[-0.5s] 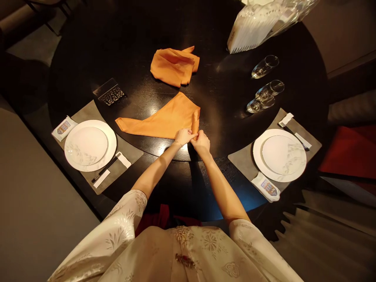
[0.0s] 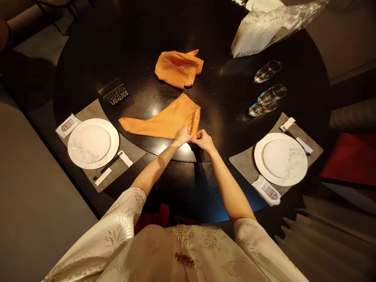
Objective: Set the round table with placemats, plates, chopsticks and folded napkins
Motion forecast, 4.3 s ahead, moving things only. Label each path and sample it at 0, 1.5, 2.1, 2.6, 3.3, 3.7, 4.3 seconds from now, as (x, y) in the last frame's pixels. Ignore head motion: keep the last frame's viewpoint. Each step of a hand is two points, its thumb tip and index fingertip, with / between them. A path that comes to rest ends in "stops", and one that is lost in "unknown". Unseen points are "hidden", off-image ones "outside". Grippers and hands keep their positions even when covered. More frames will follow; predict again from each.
orange cloth napkin: (173, 119) (171, 118) (166, 119) (161, 116) (150, 114) (171, 122) (187, 126)
left hand: (193, 138)/(190, 133) (177, 132)/(173, 128) (168, 131)/(164, 129) (161, 130)/(156, 130) (148, 127)/(145, 126) (170, 137)/(168, 136) (185, 140)/(182, 143)
right hand: (190, 141)/(196, 136) (176, 134)/(183, 132) (167, 133)/(173, 131) (155, 131)/(162, 128) (147, 128)/(154, 127) (169, 137)/(176, 139) (181, 141)/(187, 140)

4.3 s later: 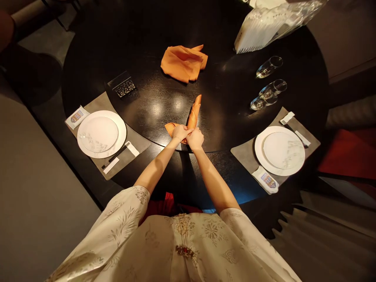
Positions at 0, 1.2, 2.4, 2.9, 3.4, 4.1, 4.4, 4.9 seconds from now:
orange cloth napkin: (193, 118) (186, 115) (189, 114) (189, 115) (188, 115) (186, 118) (201, 113) (196, 121)
left hand: (190, 131)/(187, 134) (185, 127)/(189, 123) (187, 125)/(187, 127) (187, 125)/(186, 126) (187, 124)/(188, 127) (187, 130)/(181, 125) (189, 135)/(187, 123) (193, 135)/(192, 125)
right hand: (187, 132)/(193, 132) (189, 129)/(187, 128) (189, 126)/(189, 127) (190, 125)/(190, 125) (186, 129)/(186, 126) (190, 122)/(191, 122) (191, 116)/(191, 118) (188, 125)/(190, 121)

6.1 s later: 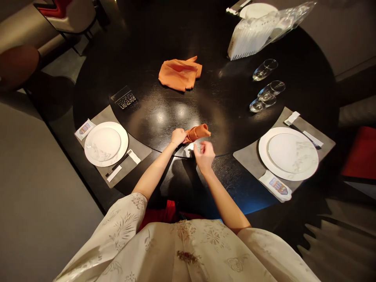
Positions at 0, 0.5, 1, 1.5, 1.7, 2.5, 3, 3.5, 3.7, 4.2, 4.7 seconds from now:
orange cloth napkin: (197, 133) (204, 127) (201, 127) (203, 126) (201, 126) (204, 125) (204, 126) (207, 123) (209, 127) (319, 145) (359, 151)
left hand: (187, 134)/(185, 137) (185, 138)/(189, 137) (191, 141)/(189, 139) (190, 141)/(191, 141) (190, 141)/(192, 141) (198, 139)/(198, 126) (192, 132)/(195, 132) (199, 141)/(200, 127) (201, 137)/(201, 127) (285, 159)/(285, 151) (325, 158)/(321, 150)
right hand: (194, 145)/(196, 142) (190, 142)/(190, 139) (192, 142)/(192, 139) (193, 142)/(191, 141) (191, 139)/(198, 129) (193, 128)/(197, 123) (193, 127)/(198, 124) (198, 123)/(205, 119) (198, 126)/(204, 120) (325, 142)/(325, 143) (375, 149)/(375, 147)

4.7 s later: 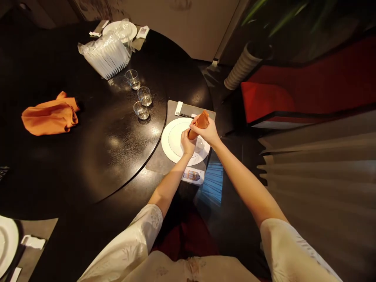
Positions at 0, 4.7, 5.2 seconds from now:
orange cloth napkin: (199, 125) (193, 132) (193, 132)
orange cloth napkin: (51, 116) (37, 95) (98, 160)
left hand: (197, 135)/(192, 129) outside (11, 216)/(22, 209)

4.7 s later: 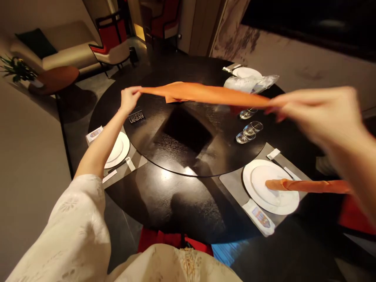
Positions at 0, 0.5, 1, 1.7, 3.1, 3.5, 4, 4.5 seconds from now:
orange cloth napkin: (203, 94) (177, 142) (172, 136) (175, 133) (180, 139) (180, 141) (182, 137) (180, 137)
left hand: (140, 92)/(143, 88) (137, 143)/(140, 143) (133, 135)/(132, 138) (152, 144)/(155, 137) (178, 121)/(177, 121) (180, 118)/(181, 114) (181, 124)/(184, 120) (165, 146)/(172, 146)
right hand: (285, 97)/(273, 97) (188, 157)/(187, 159) (181, 114)/(181, 116) (174, 133)/(177, 126) (182, 121)/(182, 119) (181, 119)/(181, 117) (179, 158)/(175, 150) (193, 146)/(189, 143)

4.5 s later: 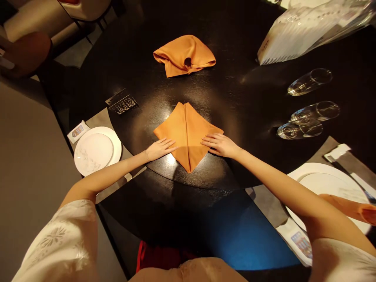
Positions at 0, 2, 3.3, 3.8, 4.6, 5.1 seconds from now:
orange cloth napkin: (188, 136) hidden (193, 148) (198, 149) (196, 146) (200, 172)
left hand: (166, 150)/(176, 149) (136, 125)/(140, 114) (178, 158)/(180, 154) (191, 164)/(195, 160) (191, 157)/(186, 153) (199, 187)/(196, 171)

